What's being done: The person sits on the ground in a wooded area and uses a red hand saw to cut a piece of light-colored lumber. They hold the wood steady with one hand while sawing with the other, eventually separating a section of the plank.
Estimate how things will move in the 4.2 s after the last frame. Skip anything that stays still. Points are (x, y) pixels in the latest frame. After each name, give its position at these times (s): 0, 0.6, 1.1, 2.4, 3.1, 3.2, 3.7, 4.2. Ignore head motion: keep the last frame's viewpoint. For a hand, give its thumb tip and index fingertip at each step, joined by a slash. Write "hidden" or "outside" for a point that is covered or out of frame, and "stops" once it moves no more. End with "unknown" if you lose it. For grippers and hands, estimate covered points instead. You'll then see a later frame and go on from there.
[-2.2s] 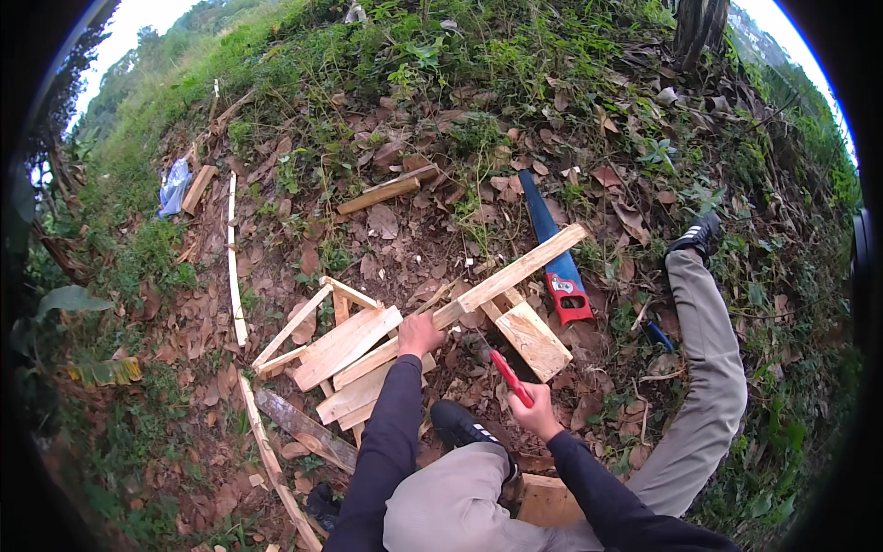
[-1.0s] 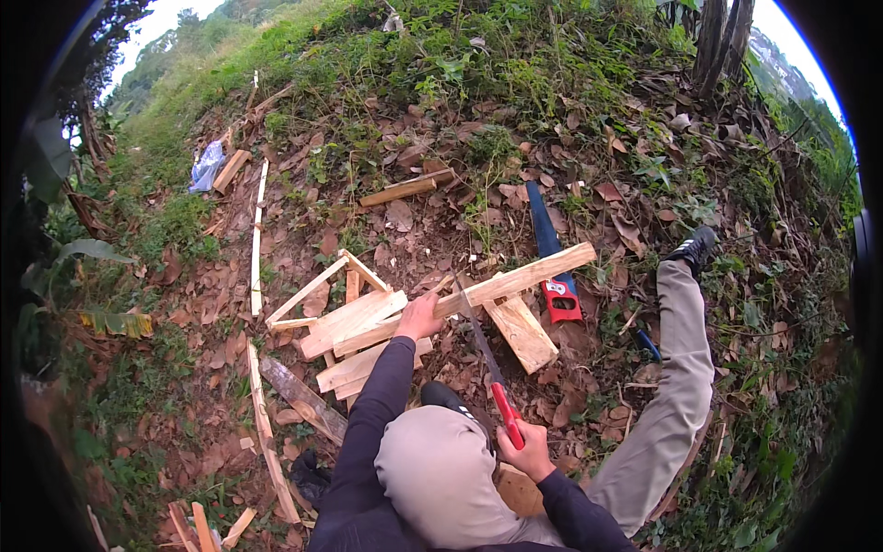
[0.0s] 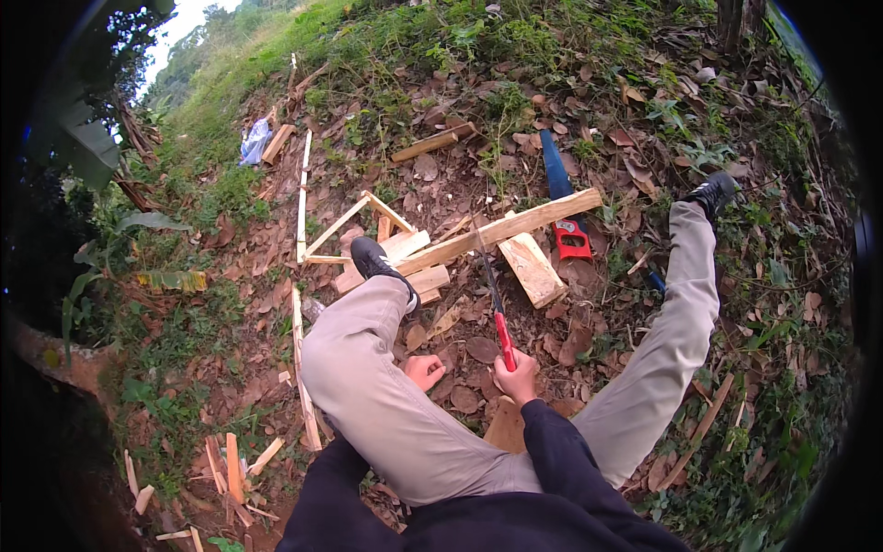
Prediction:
red-handled hand saw with steel blade: (494, 294) (495, 293) (504, 283) (495, 266) (497, 268) (492, 272) (496, 267) (502, 257)
left hand: (445, 367)/(440, 365) (464, 236)/(463, 240) (463, 246)/(457, 246) (283, 441)/(298, 449) (464, 262)/(463, 239) (461, 260)/(460, 239) (429, 258)/(421, 242) (393, 241)/(382, 232)
right hand: (498, 359)/(506, 367) (492, 357)/(504, 367) (507, 341)/(517, 354) (500, 309)/(508, 318) (495, 319)/(509, 331) (495, 320)/(506, 332) (501, 314)/(511, 326) (506, 297)/(514, 307)

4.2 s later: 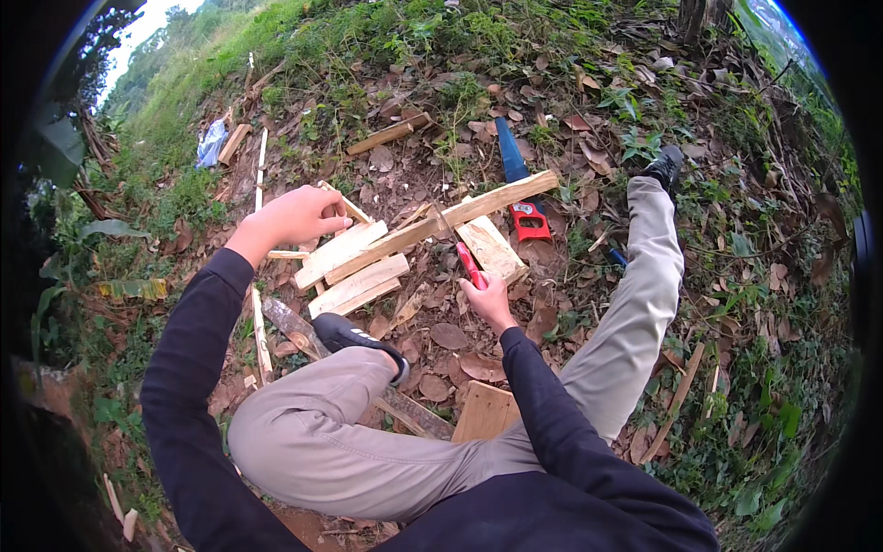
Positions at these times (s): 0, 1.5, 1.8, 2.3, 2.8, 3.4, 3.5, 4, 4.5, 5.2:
red-handled hand saw with steel blade: (457, 241) (563, 221) (529, 209) (482, 179) (474, 149) (524, 199) (539, 207) (531, 205) (487, 215) (461, 235)
long light-colored notched plank: (441, 221) (436, 227) (418, 229) (371, 267) (378, 275) (417, 212) (421, 213) (420, 218) (421, 222) (423, 229)
short thick notched wood block: (490, 248) (490, 248) (480, 240) (450, 235) (445, 203) stops
left hand: (347, 227)/(335, 220) (421, 246)/(416, 228) (405, 258)/(395, 240) (367, 310)/(358, 296) (381, 312)/(372, 301) (413, 231)/(405, 214) (414, 231)/(408, 213) (419, 234)/(397, 223) (401, 249)/(385, 243) (395, 247)/(384, 238)
right hand: (463, 281)/(472, 291) (481, 280)/(513, 260) (484, 281)/(506, 263) (488, 255)/(485, 235) (472, 198)/(478, 193) (530, 259)/(522, 271) (540, 267)/(532, 279) (536, 264)/(527, 278) (500, 274)/(494, 285) (473, 289)/(470, 298)

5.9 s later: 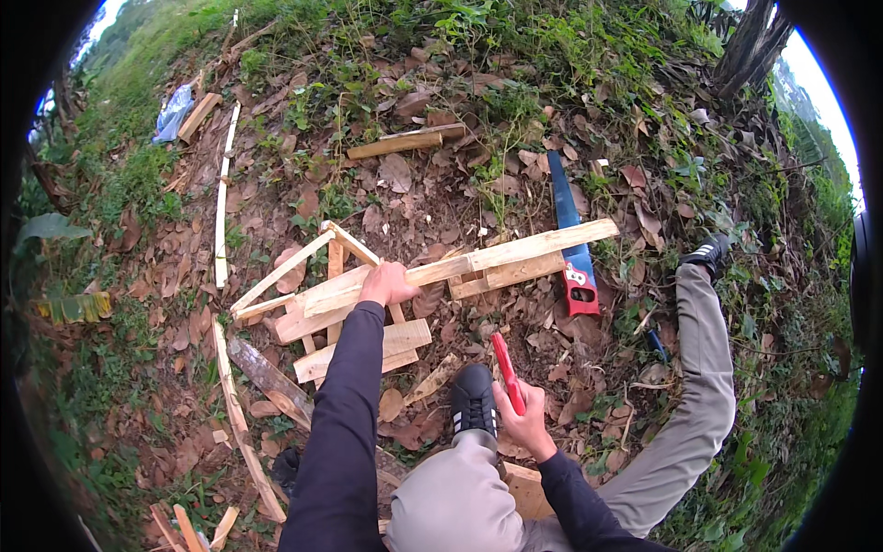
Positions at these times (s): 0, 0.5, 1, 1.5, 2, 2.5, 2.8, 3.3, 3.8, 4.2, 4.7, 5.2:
red-handled hand saw with steel blade: (490, 320) (484, 307) (495, 334) (498, 316) (501, 338) (493, 318) (491, 319) (496, 319) (484, 283) (491, 304) (476, 265) (486, 291)
right hand: (498, 384)/(508, 400) (491, 372)/(501, 387) (493, 403)/(498, 398) (499, 400)/(507, 400) (511, 396)/(513, 412) (504, 377)/(512, 391) (499, 382)/(506, 396) (497, 377)/(507, 393) (489, 349)/(498, 365) (498, 371)/(509, 387) (486, 331)/(495, 346) (495, 354)/(504, 368)

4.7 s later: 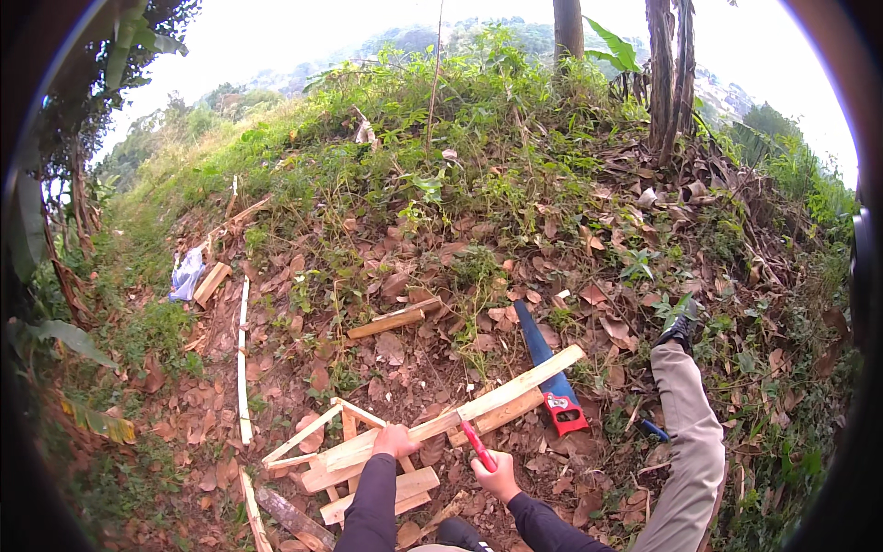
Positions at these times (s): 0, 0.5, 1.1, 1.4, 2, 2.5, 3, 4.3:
red-handled hand saw with steel blade: (461, 418) (473, 437) (477, 444) (498, 472) (462, 415) (481, 452) (489, 472) (480, 462)
right hand: (479, 468)/(490, 477) (490, 484)/(500, 493) (495, 488)/(505, 498) (510, 516)/(521, 526) (479, 468)/(490, 477) (503, 505)/(514, 514) (503, 510)/(514, 520) (494, 515)/(506, 523)

